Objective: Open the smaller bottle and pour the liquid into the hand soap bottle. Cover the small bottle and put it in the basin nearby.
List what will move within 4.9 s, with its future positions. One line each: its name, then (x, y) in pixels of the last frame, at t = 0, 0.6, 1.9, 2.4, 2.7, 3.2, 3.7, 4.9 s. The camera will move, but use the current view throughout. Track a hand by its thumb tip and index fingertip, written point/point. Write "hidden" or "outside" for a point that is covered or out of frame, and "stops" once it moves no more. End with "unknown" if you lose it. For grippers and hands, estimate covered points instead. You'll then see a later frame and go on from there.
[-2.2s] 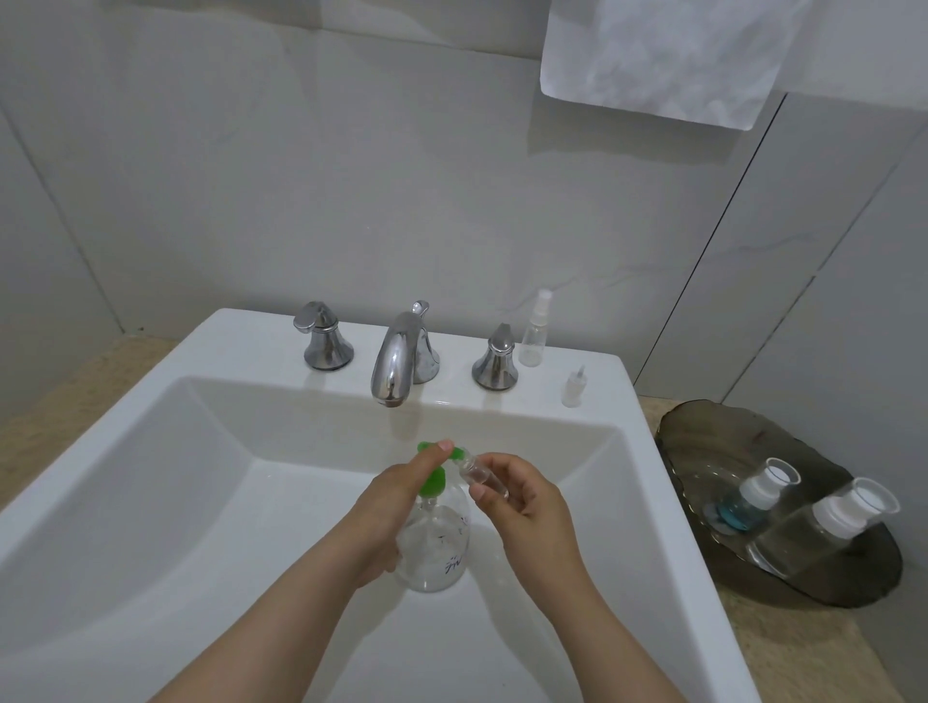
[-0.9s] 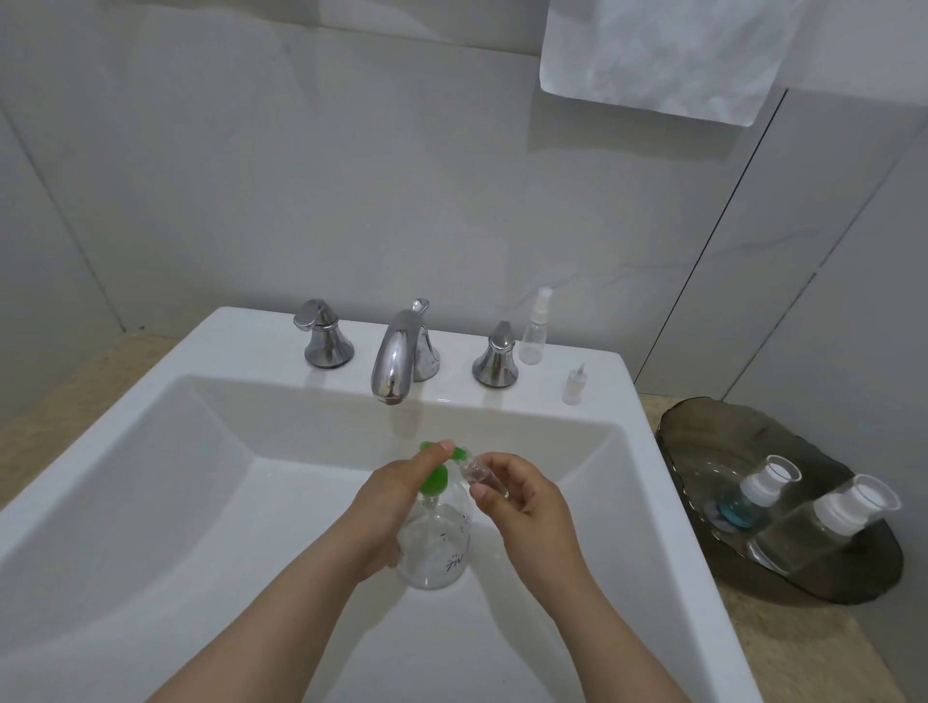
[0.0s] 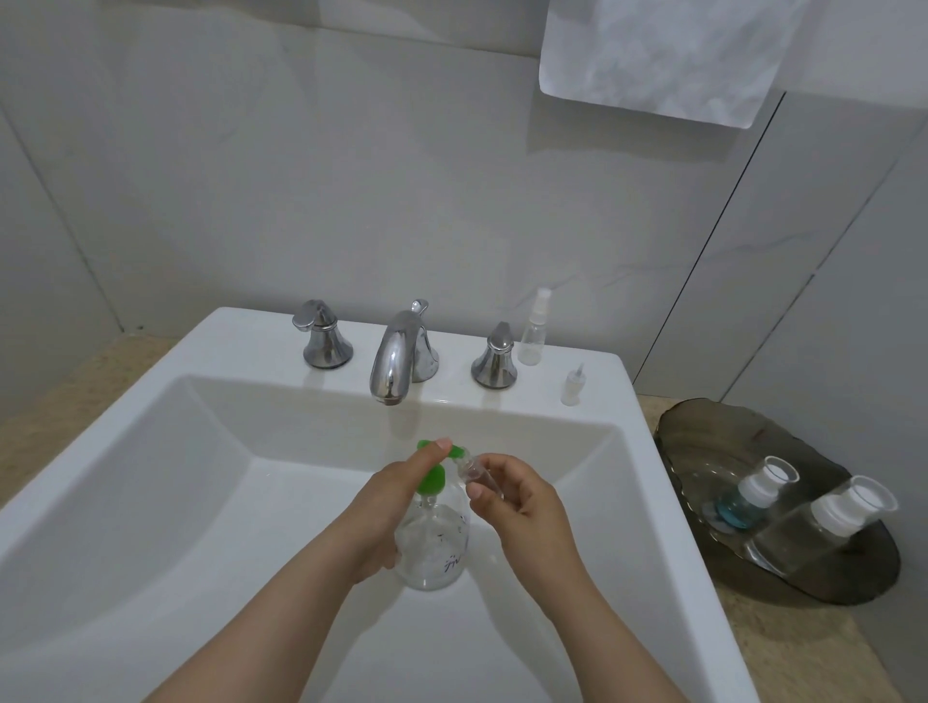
small clear bottle: (483, 478) (482, 481) (482, 481) (483, 480) (482, 483) (490, 477) (603, 486) (779, 490)
left hand: (453, 440)/(450, 462) (447, 446)/(453, 464) (451, 444)/(459, 466) (454, 446)/(456, 467) (450, 447)/(461, 467) (434, 425)/(454, 455) (461, 459)/(429, 403) (588, 394)/(575, 400)
right hand: (471, 490)/(467, 475) (469, 492)/(463, 476) (468, 491)/(462, 474) (471, 490)/(465, 473) (470, 493)/(464, 475) (478, 485)/(478, 472) (592, 479)/(596, 468) (767, 500)/(768, 479)

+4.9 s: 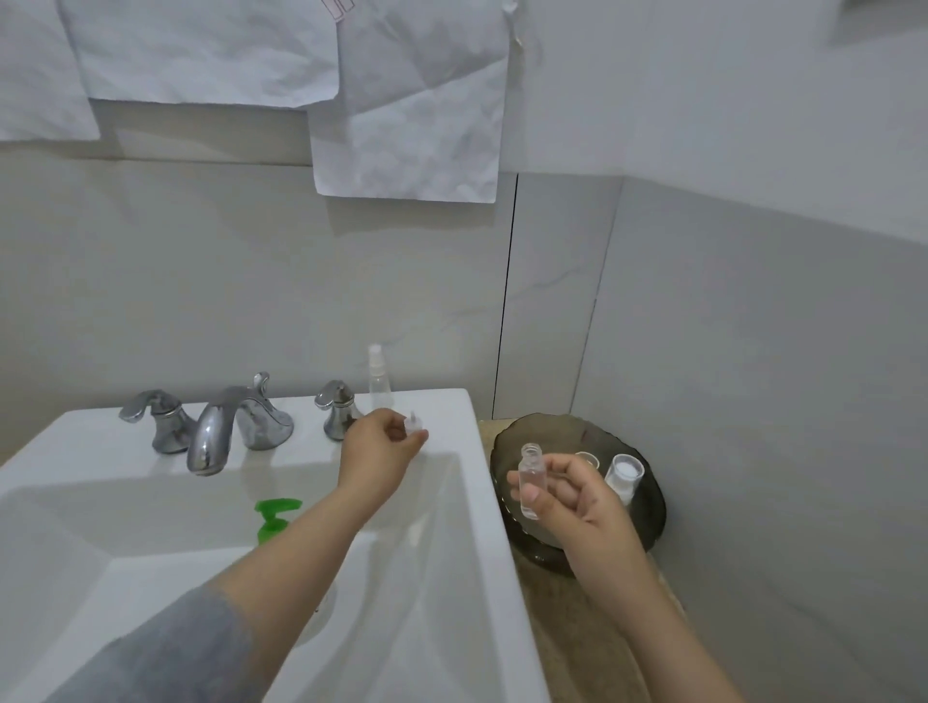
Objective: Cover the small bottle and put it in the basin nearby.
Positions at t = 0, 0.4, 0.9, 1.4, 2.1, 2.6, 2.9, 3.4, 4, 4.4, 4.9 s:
small clear bottle: (532, 480) (477, 531) (415, 584) (389, 610) (413, 625) (414, 623) (403, 625) (416, 614) (420, 600) (433, 609) (450, 584)
white spray cap: (413, 426) (371, 505) (327, 539) (330, 553) (353, 546) (355, 551) (357, 549) (361, 548) (367, 544) (376, 543) (396, 532)
left hand: (419, 430)/(407, 438) (373, 505)/(376, 513) (341, 560)/(325, 524) (344, 569)/(343, 548) (368, 563)/(369, 542) (368, 565)/(373, 547) (370, 566)/(371, 544) (372, 567)/(374, 545) (380, 562)/(382, 542) (389, 556)/(391, 536) (410, 544)/(409, 525)
right hand: (524, 490)/(525, 473) (467, 545)/(474, 519) (411, 601)/(414, 559) (390, 609)/(372, 579) (379, 623)/(398, 571) (382, 614)/(394, 598) (409, 551)/(393, 563) (378, 613)/(404, 563) (390, 590)/(408, 601) (430, 556)/(405, 584) (426, 589)/(435, 555)

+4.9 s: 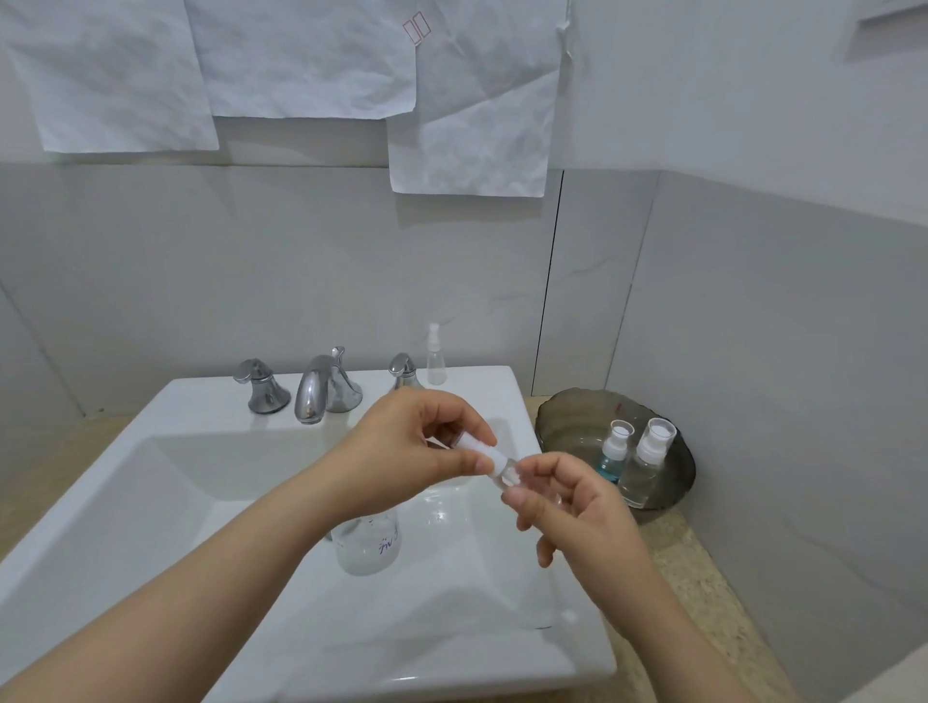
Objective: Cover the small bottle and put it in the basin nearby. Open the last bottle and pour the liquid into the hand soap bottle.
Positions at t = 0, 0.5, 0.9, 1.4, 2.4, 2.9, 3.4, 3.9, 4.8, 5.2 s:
small clear bottle: (528, 487) (538, 462) (596, 456) (590, 476) stops
white spray cap: (481, 454) (536, 423) (605, 423) (595, 446) stops
tapered clear bottle: (436, 367) (436, 367) (436, 367) (436, 367) (441, 360) (443, 357) (461, 442) (465, 453) (471, 459) (506, 444)
white spray cap: (434, 336) (434, 336) (434, 336) (434, 336) (434, 336) (437, 333) (419, 411) (413, 422) (417, 421) (429, 432)
left hand: (491, 464)/(492, 448) (539, 437)/(543, 422) (603, 430)/(604, 423) (591, 448)/(592, 445) (443, 345)/(434, 317) (441, 344)/(441, 334) (445, 427)/(437, 414) (438, 425)/(423, 440) (444, 429)/(430, 433) (435, 405)/(422, 452)
right hand: (503, 498)/(508, 476) (622, 469)/(620, 450) (673, 473)/(671, 458) (672, 475)/(671, 457) (493, 407)/(487, 394) (497, 398)/(492, 386) (473, 449)/(462, 431) (461, 467)/(474, 430) (459, 451)/(460, 449) (501, 464)/(491, 430)

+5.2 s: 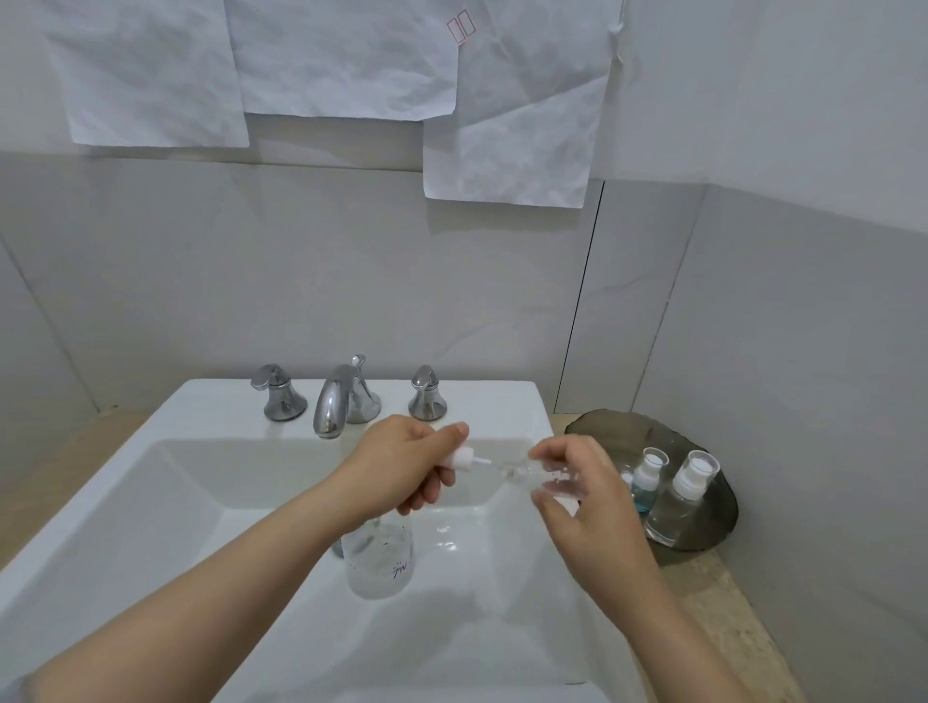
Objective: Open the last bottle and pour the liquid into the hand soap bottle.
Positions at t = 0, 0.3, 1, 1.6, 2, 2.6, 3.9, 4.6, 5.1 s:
tapered clear bottle: (539, 475) (562, 473) (584, 446) (579, 445) (562, 448) (440, 504) (432, 496) stops
white spray cap: (457, 458) (470, 442) (491, 387) (494, 405) stops
left hand: (464, 428)/(449, 479) (476, 442)/(473, 443) (504, 398)/(489, 393) (507, 420)/(485, 408) (479, 447)/(470, 441) (348, 475)/(348, 498) (390, 464)/(400, 482) (384, 464)/(397, 486) (379, 455)/(395, 479)
right hand: (533, 497)/(525, 460) (540, 487)/(561, 464) (567, 458)/(584, 440) (560, 457)/(579, 439) (544, 462)/(560, 444) (429, 525)/(421, 500) (418, 509)/(410, 474) stops

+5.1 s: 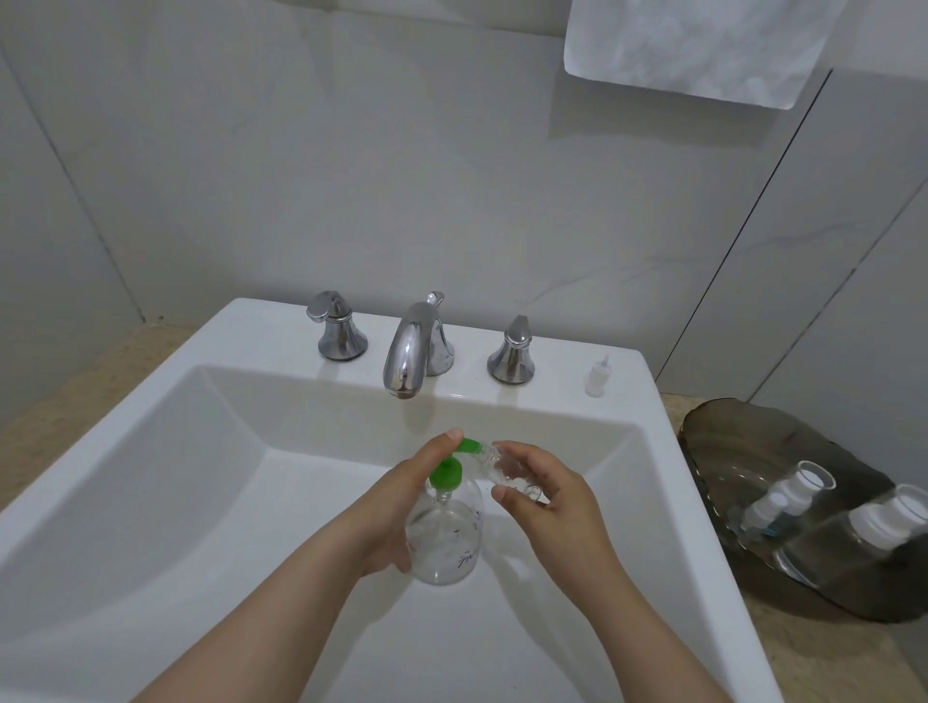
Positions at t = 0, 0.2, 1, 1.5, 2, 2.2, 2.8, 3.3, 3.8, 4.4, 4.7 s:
left hand: (460, 426)/(468, 450) (465, 425)/(465, 452) (466, 427)/(464, 454) (472, 442)/(476, 460) (467, 428)/(469, 453) (470, 429)/(470, 453) (471, 442)/(473, 462) (472, 432)/(468, 453) (467, 444)/(471, 464) (475, 437)/(468, 458) (470, 444)/(474, 464)

